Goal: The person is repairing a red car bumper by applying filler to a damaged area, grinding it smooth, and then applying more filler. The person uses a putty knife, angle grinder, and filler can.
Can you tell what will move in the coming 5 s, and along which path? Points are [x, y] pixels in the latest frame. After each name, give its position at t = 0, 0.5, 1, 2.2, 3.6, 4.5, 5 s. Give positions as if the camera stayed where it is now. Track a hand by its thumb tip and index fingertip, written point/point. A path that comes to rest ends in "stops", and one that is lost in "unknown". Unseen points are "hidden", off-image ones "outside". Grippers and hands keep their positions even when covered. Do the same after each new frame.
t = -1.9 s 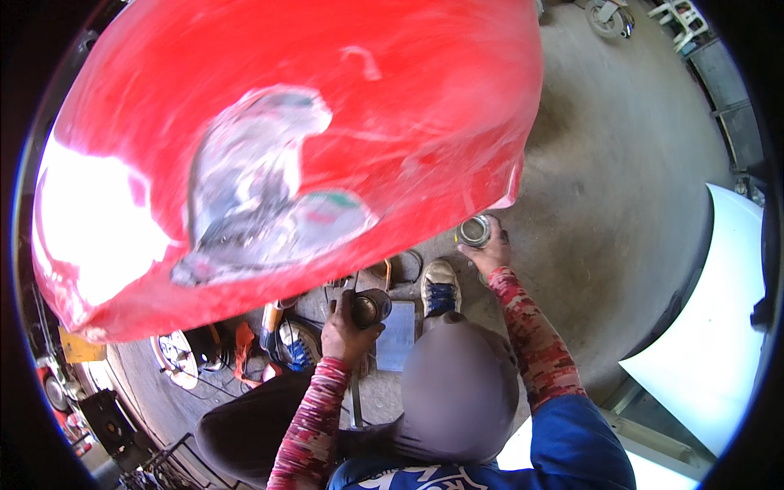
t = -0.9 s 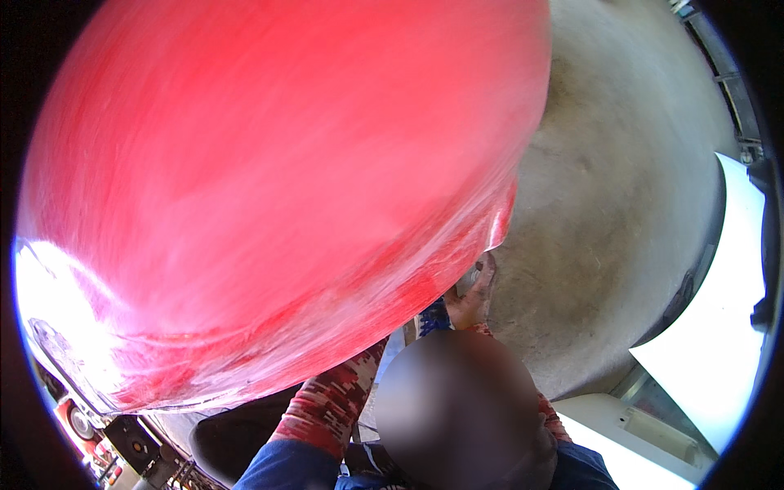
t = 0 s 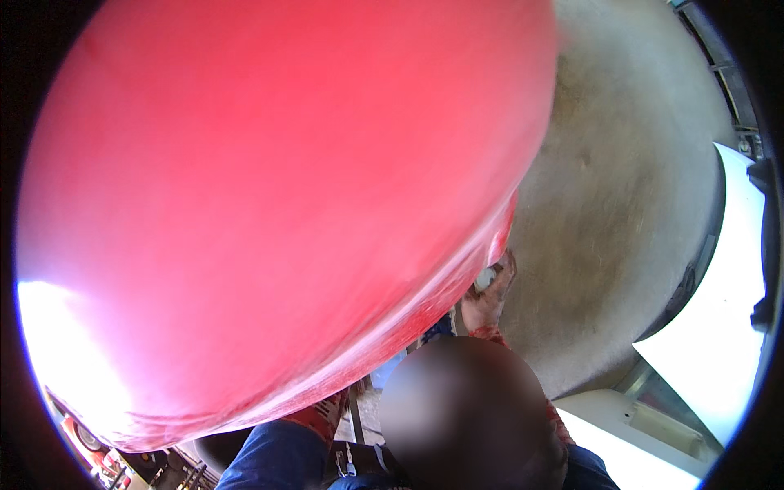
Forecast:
small white and green glue bottle: [485, 278] [483, 279] [488, 278] [231, 452] [259, 443] [297, 442] [295, 459]
left hand: [391, 275]/[383, 263] [356, 198]/[347, 190] [344, 208]/[339, 202] [224, 410]/[231, 396] [236, 436]/[224, 404] [266, 432]/[257, 427] [252, 449]/[248, 446]
right hand: [467, 279]/[504, 248] [470, 275]/[505, 247] [478, 271]/[496, 249] [239, 450]/[234, 437] [240, 431]/[240, 420] [262, 427]/[276, 419] [256, 442]/[258, 429]

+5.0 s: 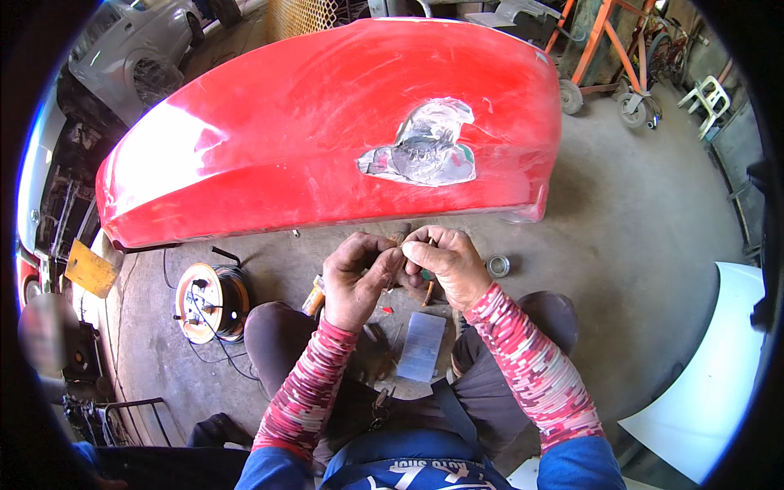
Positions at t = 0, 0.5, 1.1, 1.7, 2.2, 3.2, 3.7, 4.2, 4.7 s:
small white and green glue bottle: [425, 267] [435, 267] [434, 259] [422, 257] [421, 262] [434, 257] [440, 254] stops
left hand: [395, 254]/[393, 251] [403, 249]/[401, 241] [389, 243]/[389, 240] [390, 246]/[389, 244] [386, 248]/[392, 248] [390, 264]/[383, 258] [393, 199]/[392, 193] [411, 165]/[410, 157] [410, 169]/[409, 163]
right hand: [408, 245]/[402, 250] [420, 235]/[412, 248] [416, 230]/[405, 237] [402, 244]/[400, 244] [406, 243]/[403, 249] [394, 255]/[393, 262] [423, 212]/[421, 222] [425, 211]/[415, 221] [430, 209]/[421, 220]

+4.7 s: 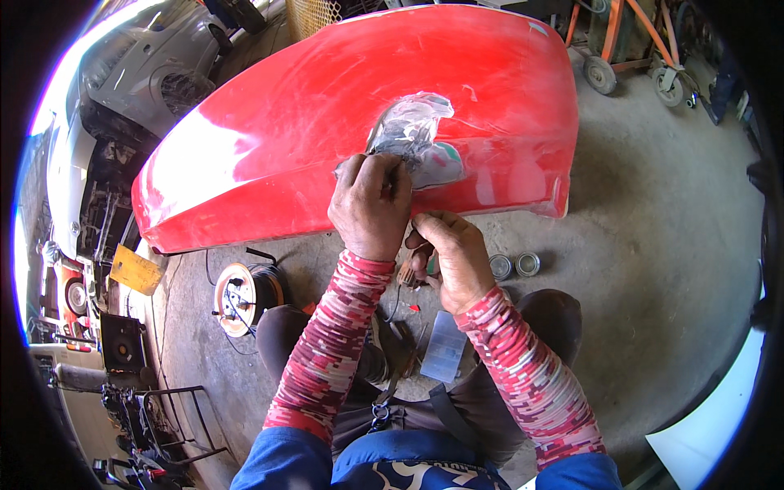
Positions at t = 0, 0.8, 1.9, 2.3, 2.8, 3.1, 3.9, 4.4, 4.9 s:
left hand: [399, 172]/[395, 167] [399, 211]/[393, 202] [391, 206]/[388, 198] [403, 177]/[396, 168] [399, 168]/[393, 163] [404, 172]/[398, 168] [402, 200]/[401, 166] [395, 197]/[398, 174] [388, 187]/[401, 164]
right hand: [419, 215]/[411, 226] [426, 211]/[417, 222] [434, 209]/[428, 222] [438, 201]/[431, 213] stops

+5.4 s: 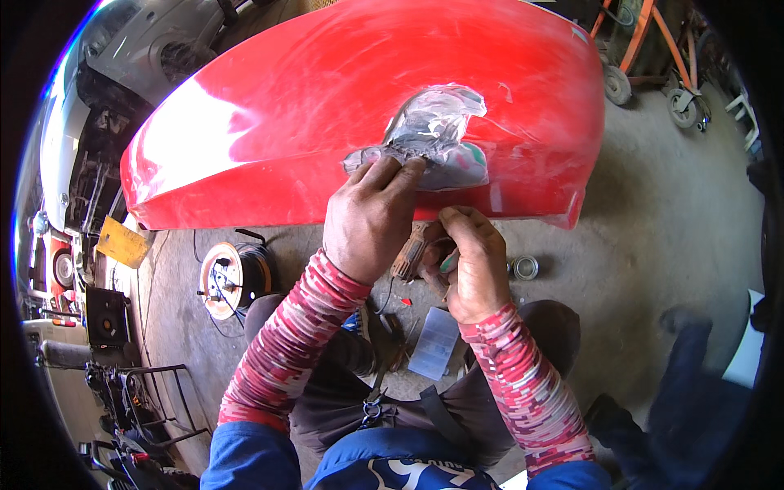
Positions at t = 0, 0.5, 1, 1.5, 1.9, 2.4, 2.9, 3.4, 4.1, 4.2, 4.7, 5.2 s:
small white and green glue bottle: [450, 261] [447, 260] [449, 258] [446, 258] [442, 250] [439, 241] [443, 243] [443, 245] hidden hidden hidden hidden
left hand: [402, 197]/[419, 164] [398, 196]/[419, 164] [401, 200]/[421, 160] [412, 214]/[419, 170] [410, 213]/[410, 197] [398, 188]/[397, 176] [401, 172]/[402, 162] [399, 172]/[400, 162] [395, 199]/[404, 161] [395, 210]/[405, 160] [403, 223]/[404, 159] [419, 235]/[394, 164]
right hand: [448, 207]/[437, 216] [448, 206]/[437, 215] [448, 205]/[437, 214] [444, 205]/[434, 213] [433, 193]/[423, 208] [429, 188]/[412, 184] [432, 191]/[424, 175] [434, 193]/[424, 175] [427, 200]/[419, 178] [426, 201]/[418, 176] [431, 202]/[427, 176] [445, 196]/[438, 185]

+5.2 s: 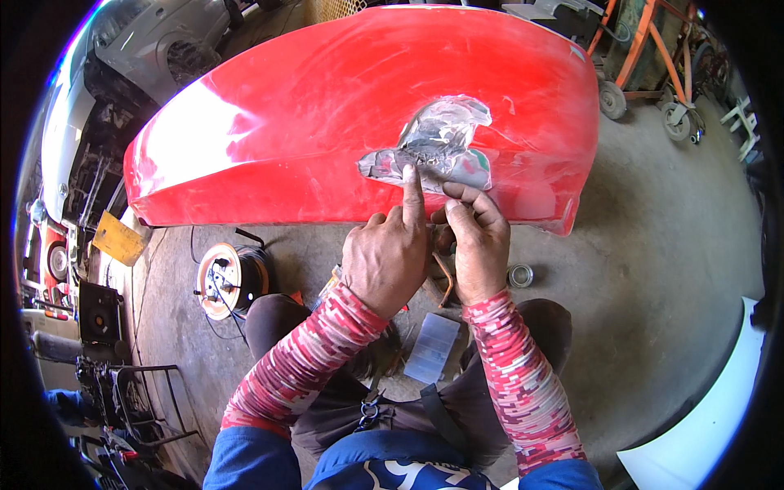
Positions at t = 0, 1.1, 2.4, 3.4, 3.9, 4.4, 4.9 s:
left hand: [424, 236]/[404, 167] [416, 215]/[420, 165] [416, 206]/[408, 146] [250, 278]/[251, 271] [338, 314]/[320, 301] [350, 302]/[338, 292] [338, 325]/[327, 317]
right hand: [450, 199]/[443, 188] [445, 199]/[440, 191] [446, 203]/[439, 196] [398, 239]/[405, 241] [425, 288]/[428, 282] [415, 297]/[417, 289] [408, 285]/[402, 283]

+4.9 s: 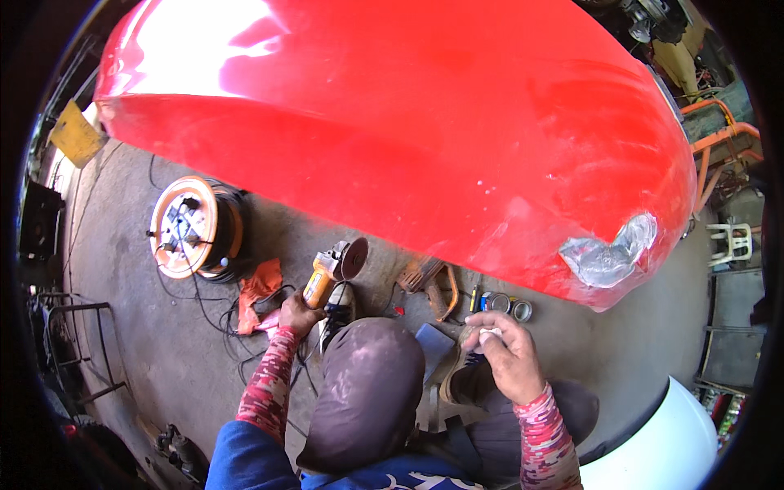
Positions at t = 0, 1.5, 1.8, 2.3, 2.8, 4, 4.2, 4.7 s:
yellow angle grinder: [318, 283] [564, 376] [560, 346] [548, 337] [550, 331] [542, 331] stops
left hand: [323, 313]/[308, 298] [472, 442]/[501, 384] [498, 422]/[513, 357] [500, 414]/[510, 343] [506, 410]/[515, 339] [502, 410]/[511, 343] [502, 409]/[510, 343] [499, 409]/[505, 336]
right hand: [482, 332]/[469, 325] [591, 360]/[580, 344] [550, 354]/[555, 327] [516, 363]/[526, 337] [516, 356]/[531, 329] [507, 348]/[527, 323] stops

